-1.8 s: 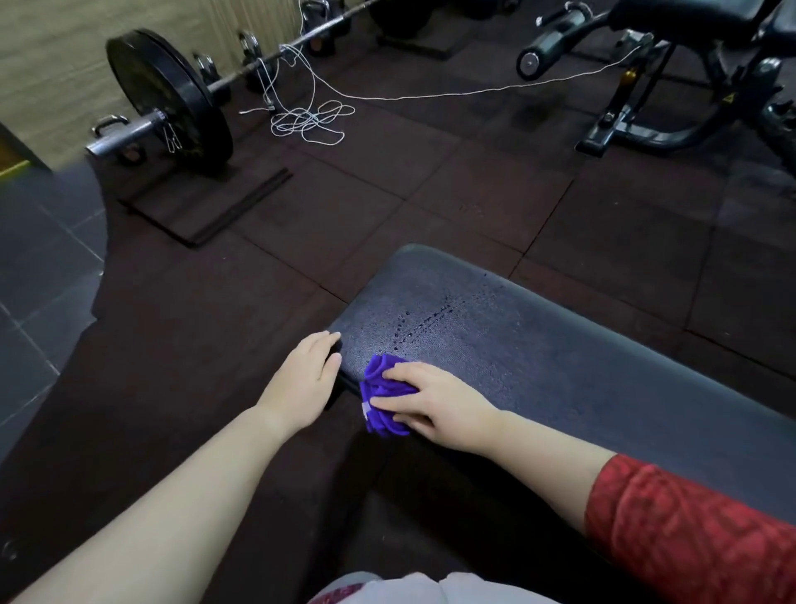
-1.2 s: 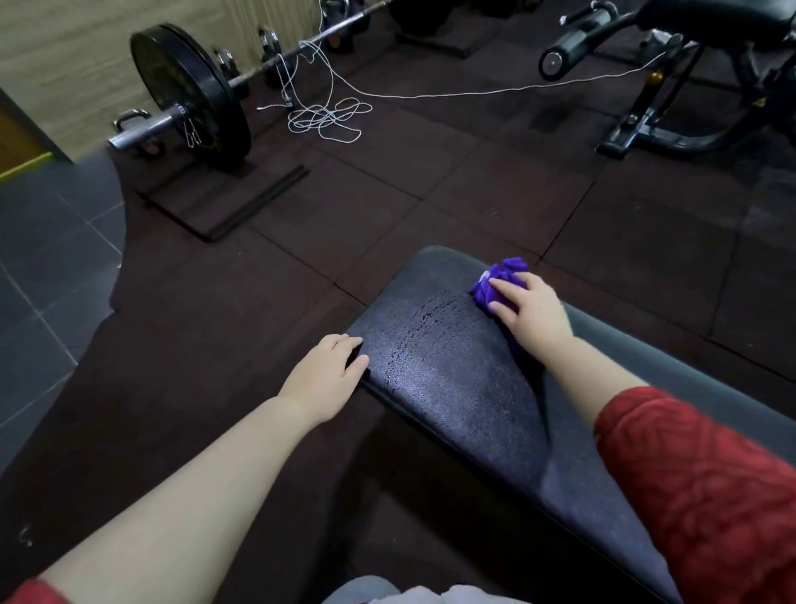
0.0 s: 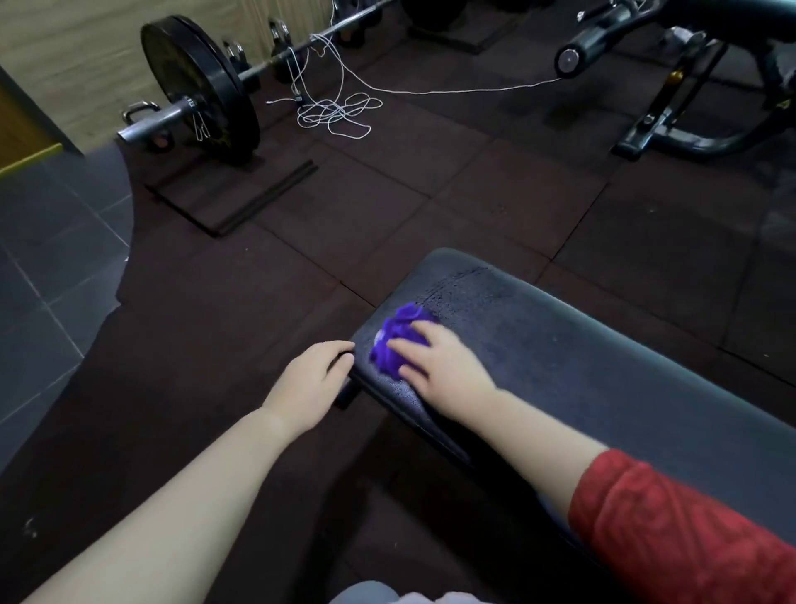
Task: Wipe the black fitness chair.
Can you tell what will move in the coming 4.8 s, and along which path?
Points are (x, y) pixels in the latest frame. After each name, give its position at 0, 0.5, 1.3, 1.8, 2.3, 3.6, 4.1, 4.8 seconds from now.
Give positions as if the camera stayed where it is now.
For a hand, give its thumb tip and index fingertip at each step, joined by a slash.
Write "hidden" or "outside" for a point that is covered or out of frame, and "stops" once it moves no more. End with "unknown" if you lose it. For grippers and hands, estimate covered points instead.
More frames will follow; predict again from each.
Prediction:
purple cleaning cloth: (400, 340) (356, 328) (336, 339) (419, 258) (405, 291) (536, 279) (556, 310) (470, 410)
left hand: (346, 356)/(351, 340) (319, 357)/(319, 338) (301, 356)/(302, 336) (379, 348)/(372, 319) (374, 334)/(374, 316) (398, 332)/(404, 306) (405, 336)/(406, 305) (439, 337)/(444, 308)
right hand: (403, 371)/(397, 346) (367, 347)/(356, 332) (343, 358)/(340, 344) (418, 270)/(417, 257) (410, 311)/(407, 293) (530, 288)/(532, 281) (553, 328)/(555, 306) (470, 448)/(467, 417)

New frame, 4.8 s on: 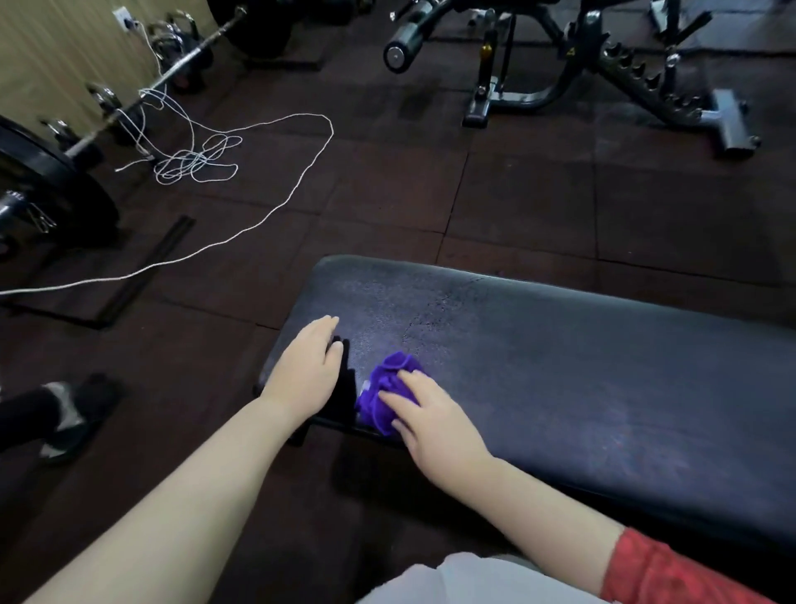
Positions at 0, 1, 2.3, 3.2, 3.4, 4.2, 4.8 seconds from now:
purple cleaning cloth: (388, 394) (394, 318) (342, 325) (381, 254) (310, 278) (362, 402) (512, 390)
left hand: (335, 339)/(334, 312) (347, 339)/(344, 312) (295, 365)/(283, 332) (262, 368)/(250, 337) (235, 393)/(219, 361) (281, 381)/(281, 354) (396, 401)/(369, 364)
right hand: (399, 428)/(388, 401) (398, 345)/(392, 326) (352, 352)/(342, 330) (382, 262)/(380, 251) (315, 300)/(310, 289) (381, 418)/(365, 408) (528, 419)/(517, 396)

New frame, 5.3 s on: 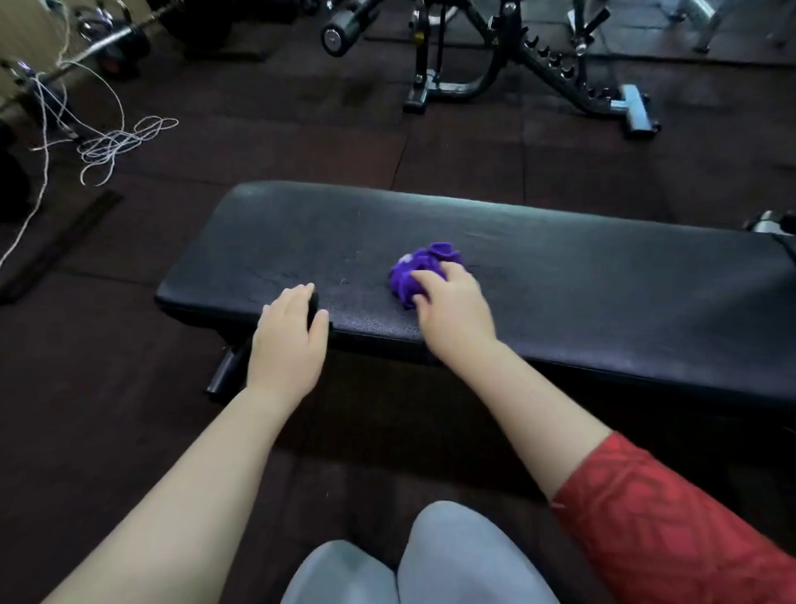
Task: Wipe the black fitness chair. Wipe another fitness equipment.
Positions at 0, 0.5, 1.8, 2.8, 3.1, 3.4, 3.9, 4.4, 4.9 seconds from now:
purple cleaning cloth: (423, 273) (436, 277) (601, 319) outside hidden hidden hidden hidden hidden
left hand: (321, 310)/(308, 285) (348, 306)/(335, 278) (476, 344)/(462, 311) outside unknown
right hand: (420, 296)/(416, 283) (443, 296)/(430, 281) (607, 340)/(592, 316) outside unknown

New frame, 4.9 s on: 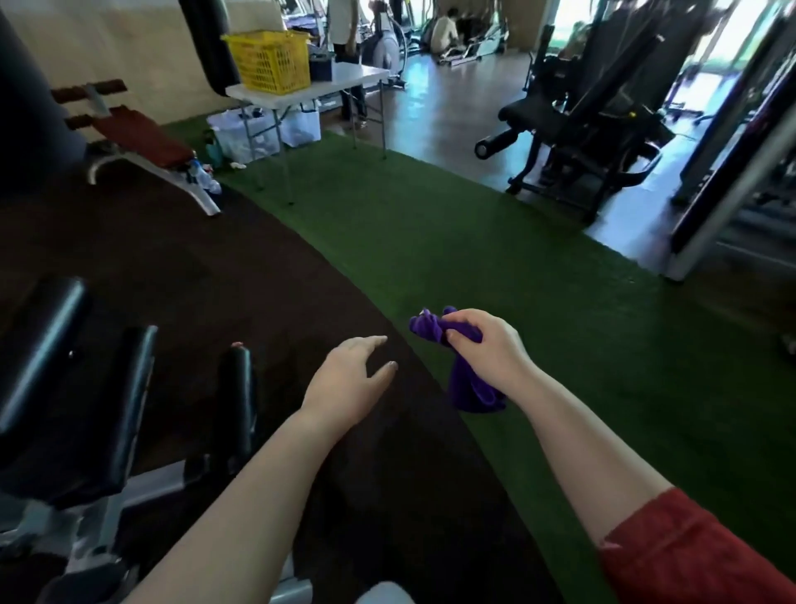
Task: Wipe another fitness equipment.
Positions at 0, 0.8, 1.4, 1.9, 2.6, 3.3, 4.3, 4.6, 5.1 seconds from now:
purple cleaning cloth: (456, 347) (368, 146) (264, 93) (144, 86) (9, 123) outside outside outside (52, 389)
left hand: (394, 361)/(385, 331) (326, 155)/(323, 147) (236, 102)/(227, 97) (115, 93)/(101, 91) (14, 130)/outside outside outside outside/(6, 327) (78, 361)/(84, 366)
right hand: (449, 335)/(440, 319) (362, 135)/(358, 129) (257, 86)/(251, 83) (137, 81)/(128, 78) (0, 119)/outside outside outside outside (49, 388)/(49, 391)

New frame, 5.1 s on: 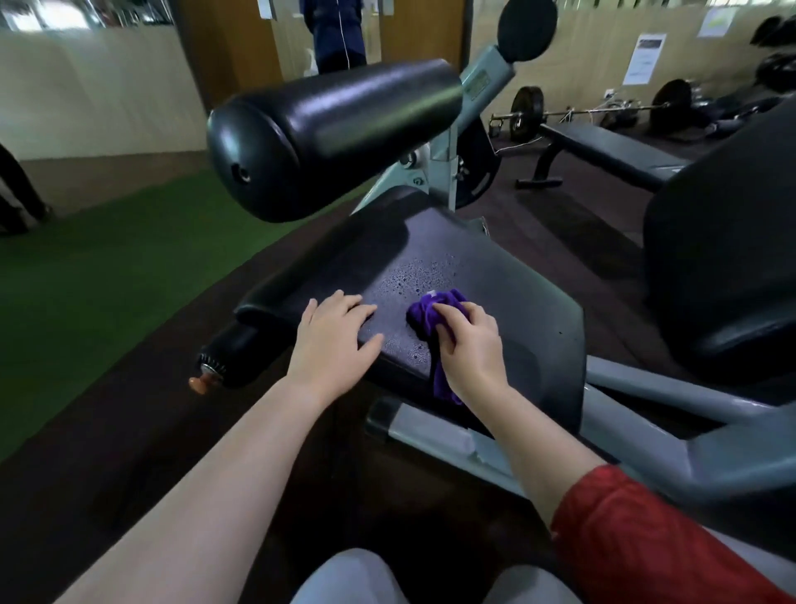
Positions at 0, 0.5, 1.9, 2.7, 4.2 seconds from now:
purple cleaning cloth: (435, 323) (428, 334) (383, 267) (292, 273) (338, 235)
left hand: (379, 332)/(371, 303) (382, 337)/(372, 300) (274, 314)/(256, 286) (260, 326)/(236, 294) (296, 277)/(280, 258)
right hand: (440, 327)/(435, 309) (422, 337)/(419, 312) (385, 268)/(385, 258) (294, 284)/(283, 264) (339, 238)/(331, 227)

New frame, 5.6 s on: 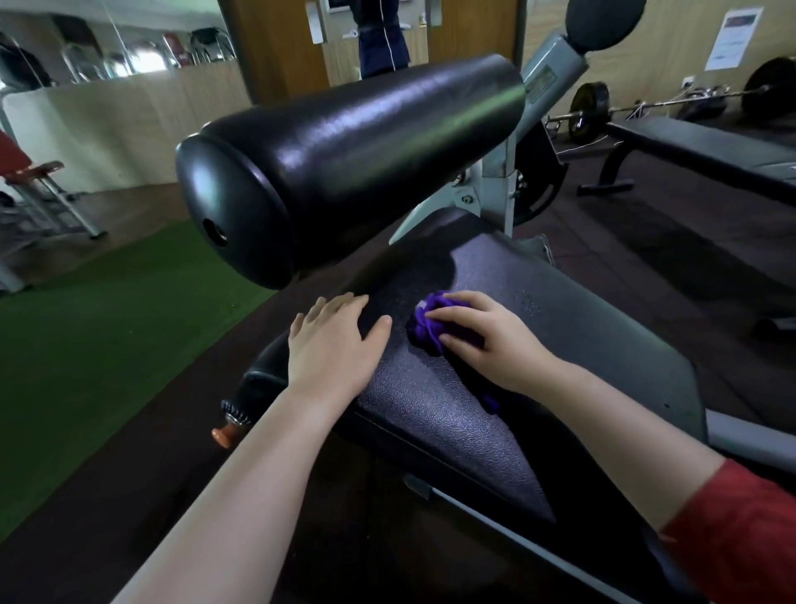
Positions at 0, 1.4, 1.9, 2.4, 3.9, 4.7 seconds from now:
purple cleaning cloth: (435, 321) (471, 217) (474, 224) (475, 292) (555, 281) (618, 316)
left hand: (385, 313)/(363, 290) (437, 296)/(401, 259) (437, 296)/(400, 259) (436, 295)/(401, 260) (447, 308)/(432, 283) (481, 345)/(461, 305)
right hand: (442, 339)/(429, 317) (476, 218)/(482, 212) (476, 227)/(479, 214) (475, 308)/(472, 287) (556, 290)/(557, 275) (622, 317)/(629, 302)

